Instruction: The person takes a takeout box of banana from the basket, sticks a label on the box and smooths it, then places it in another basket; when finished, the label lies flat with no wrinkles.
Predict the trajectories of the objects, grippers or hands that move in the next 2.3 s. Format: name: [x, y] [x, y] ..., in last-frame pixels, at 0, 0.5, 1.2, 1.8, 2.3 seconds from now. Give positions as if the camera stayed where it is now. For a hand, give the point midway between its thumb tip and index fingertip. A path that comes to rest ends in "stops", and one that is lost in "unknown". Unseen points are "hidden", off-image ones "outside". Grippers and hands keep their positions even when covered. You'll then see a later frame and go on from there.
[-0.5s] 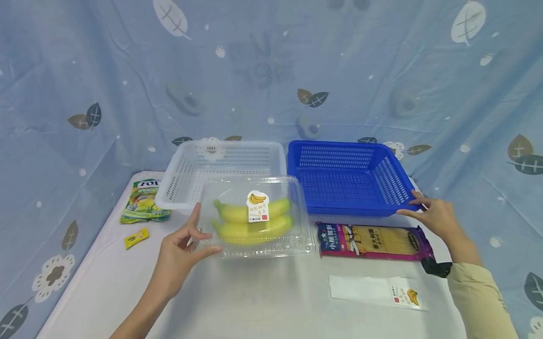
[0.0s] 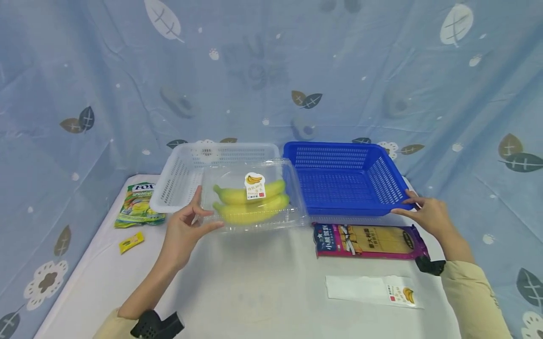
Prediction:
clear plastic box of bananas with label: [252, 197] [261, 185] [288, 176] [315, 174] [328, 171]
left hand: [217, 220] [228, 206] [259, 190] [285, 184] [303, 181]

